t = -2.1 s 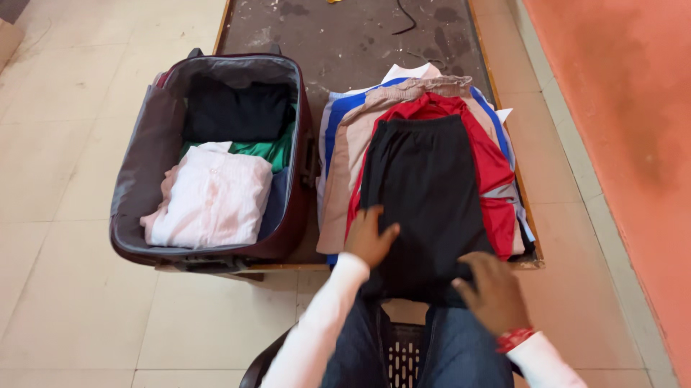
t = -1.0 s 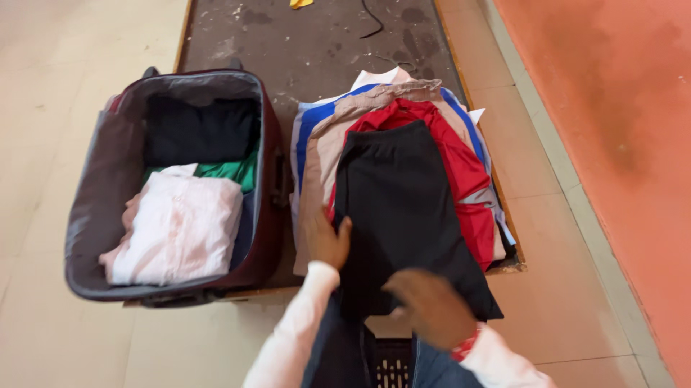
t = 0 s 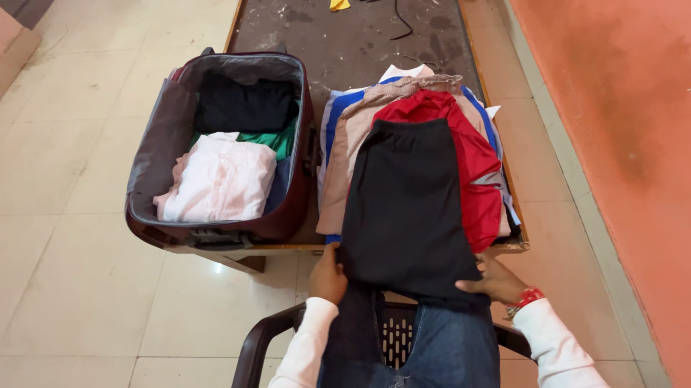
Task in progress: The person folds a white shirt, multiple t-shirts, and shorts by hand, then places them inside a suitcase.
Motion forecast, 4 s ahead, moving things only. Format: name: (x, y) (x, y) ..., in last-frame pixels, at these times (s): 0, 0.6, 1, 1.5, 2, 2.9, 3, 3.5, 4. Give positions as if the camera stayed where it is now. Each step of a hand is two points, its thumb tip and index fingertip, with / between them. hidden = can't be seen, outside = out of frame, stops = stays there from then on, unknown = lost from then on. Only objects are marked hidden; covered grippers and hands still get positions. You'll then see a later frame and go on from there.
black shorts: (410, 210) (422, 205) (420, 203) (406, 216) (422, 177) (417, 160) stops
left hand: (343, 264)/(335, 242) (443, 162)/(427, 139) (374, 241)/(344, 223) (346, 270)/(332, 256) (358, 164)/(364, 162) (411, 181)/(405, 152) stops
right hand: (460, 283)/(463, 255) (454, 282)/(467, 243) (459, 272)/(458, 253) (463, 285)/(465, 257) (501, 176)/(488, 178) (411, 176)/(422, 152) stops

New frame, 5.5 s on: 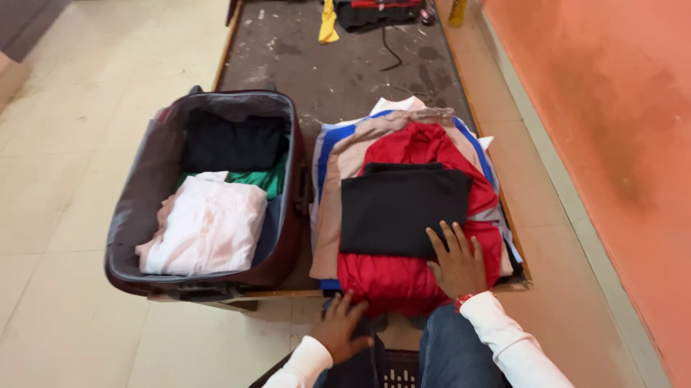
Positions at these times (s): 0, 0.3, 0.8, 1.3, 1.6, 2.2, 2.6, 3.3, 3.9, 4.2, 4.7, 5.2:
black shorts: (405, 209) (403, 213) (399, 256) (404, 260) (395, 267) (398, 294) (404, 312) (360, 320) (342, 326) (310, 284) (233, 191) (243, 217)
left hand: (370, 345)/(363, 303) (369, 322)/(365, 302) (360, 301)/(360, 291) (370, 288)/(372, 273) (353, 286)/(371, 278) (352, 306)/(372, 304) (358, 310)/(369, 301) (341, 295)/(347, 285) (304, 346)/(305, 328) (261, 350)/(252, 332) (198, 224)/(187, 220) (220, 249)/(206, 242)
right hand: (430, 263)/(430, 229) (440, 254)/(425, 231) (436, 240)/(424, 230) (465, 268)/(465, 259) (451, 280)/(449, 273) (447, 284)/(443, 295) (441, 298)/(435, 284) (373, 285)/(371, 249) (366, 279)/(379, 263) (347, 232)/(349, 210) (249, 147)/(254, 124) (265, 196)/(252, 172)

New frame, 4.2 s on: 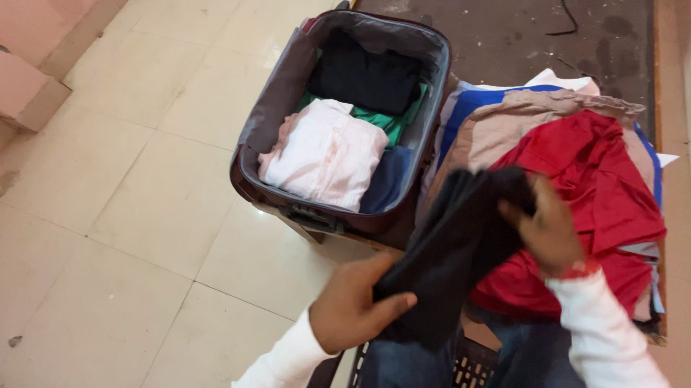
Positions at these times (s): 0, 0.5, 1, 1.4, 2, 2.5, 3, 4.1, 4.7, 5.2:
black shorts: (453, 248) (373, 125) (362, 154) stops
red t-shirt with grey patches: (583, 199) (583, 199) (583, 199) (583, 199) (583, 199) (583, 199) (554, 224) (527, 252) (573, 231) (603, 125)
left hand: (410, 298)/(397, 276) (350, 150)/(337, 143) (334, 180)/(321, 169) (342, 200)/(350, 149) (347, 212)/(348, 157) (491, 270)/(488, 243) (495, 209)/(489, 195) (522, 280)/(509, 243) (409, 102)/(429, 73) outside
right hand: (498, 206)/(506, 184) (397, 84)/(409, 59) (392, 141)/(387, 112) (376, 167)/(380, 132) (388, 142)/(399, 113) (559, 287)/(590, 261) (602, 257)/(607, 251) (559, 340)/(582, 298) outside outside

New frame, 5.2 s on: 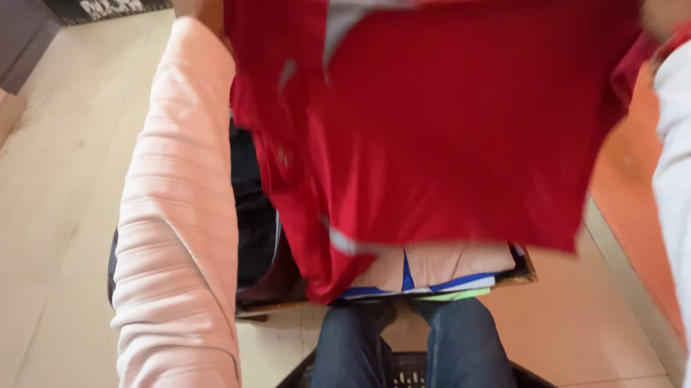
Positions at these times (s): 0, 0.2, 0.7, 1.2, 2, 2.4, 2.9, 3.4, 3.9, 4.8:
red t-shirt with grey patches: (432, 129) (404, 69) (419, 185) (436, 241) (430, 200) (424, 194) (421, 196) (420, 203) (421, 208) (431, 201)
left hand: (235, 44)/(241, 38) (221, 47)/(223, 42) (297, 264)/(302, 257) (318, 361)/(326, 346) (315, 208)/(317, 198) (339, 233)/(315, 214) (337, 248)/(341, 233) (340, 286)/(345, 253) (329, 276)/(343, 256) (373, 258)/(373, 241)
right hand: (670, 30)/(662, 2) (656, 79)/(645, 54) (591, 246)/(574, 226) (644, 332)/(629, 312) (561, 200)/(556, 191) (470, 229)/(468, 224) (398, 224)/(403, 222) (496, 232)/(497, 221) (552, 229)/(551, 232) (547, 206)/(558, 195)

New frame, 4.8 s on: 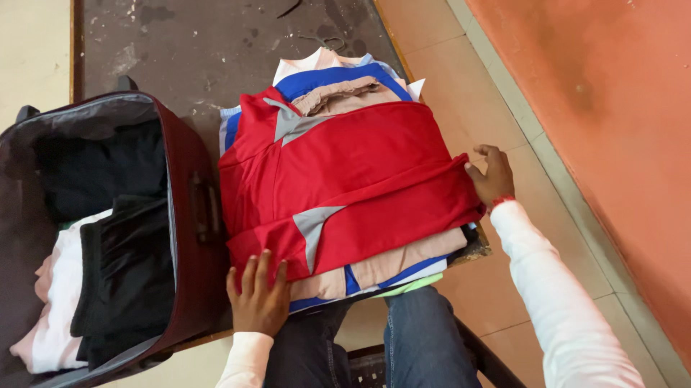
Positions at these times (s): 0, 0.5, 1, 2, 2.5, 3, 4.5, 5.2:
red t-shirt with grey patches: (348, 189) (344, 197) (333, 200) (350, 195) (350, 226) (353, 227) (350, 234) (344, 233)
left hand: (289, 279)/(283, 261) (275, 298)/(278, 281) (289, 286)/(279, 262) (198, 86)/(194, 88) (217, 242)/(201, 209) (240, 231)/(204, 214) (290, 261)/(270, 228) (501, 218)/(492, 202)
right hand: (469, 166)/(478, 151) (478, 207)/(481, 206) (460, 199)/(458, 184) (453, 125)/(457, 107) (476, 196)/(467, 184) (480, 199)/(471, 175) (458, 172)/(446, 173) (471, 171)/(458, 167)

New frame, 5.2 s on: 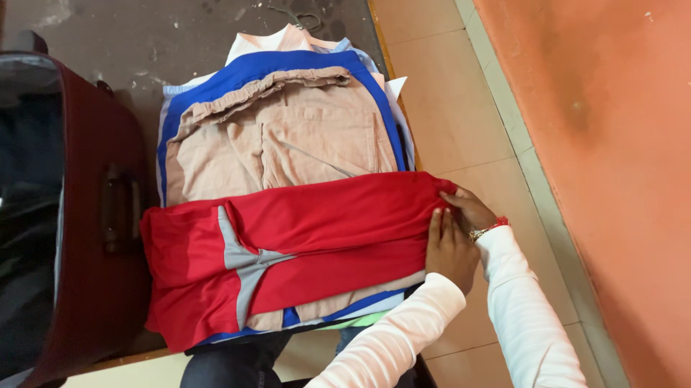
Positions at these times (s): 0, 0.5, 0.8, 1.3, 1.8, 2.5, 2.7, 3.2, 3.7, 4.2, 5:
red t-shirt with grey patches: (297, 250) (306, 250) (278, 267) (282, 258) (286, 251) (326, 248) (329, 253) (276, 271) (289, 262) (289, 270) (257, 267)
left hand: (468, 252)/(460, 232) (429, 253)/(429, 240) (337, 296)/(331, 285) (385, 295)/(380, 264) (331, 319)/(331, 302) (458, 281)/(465, 258) (448, 292)/(450, 262) (314, 319)/(291, 301) (375, 298)/(377, 275) (326, 323)/(315, 286) (283, 342)/(258, 301)
right hand: (443, 194)/(430, 186) (454, 168)/(452, 154) (331, 220)/(333, 193) (385, 201)/(396, 191) (383, 196)/(393, 194) (461, 175)/(459, 175) (463, 173)/(463, 174) (329, 225)/(334, 212) (368, 207)/(372, 199) (351, 195)/(367, 179) (267, 244)/(288, 211)

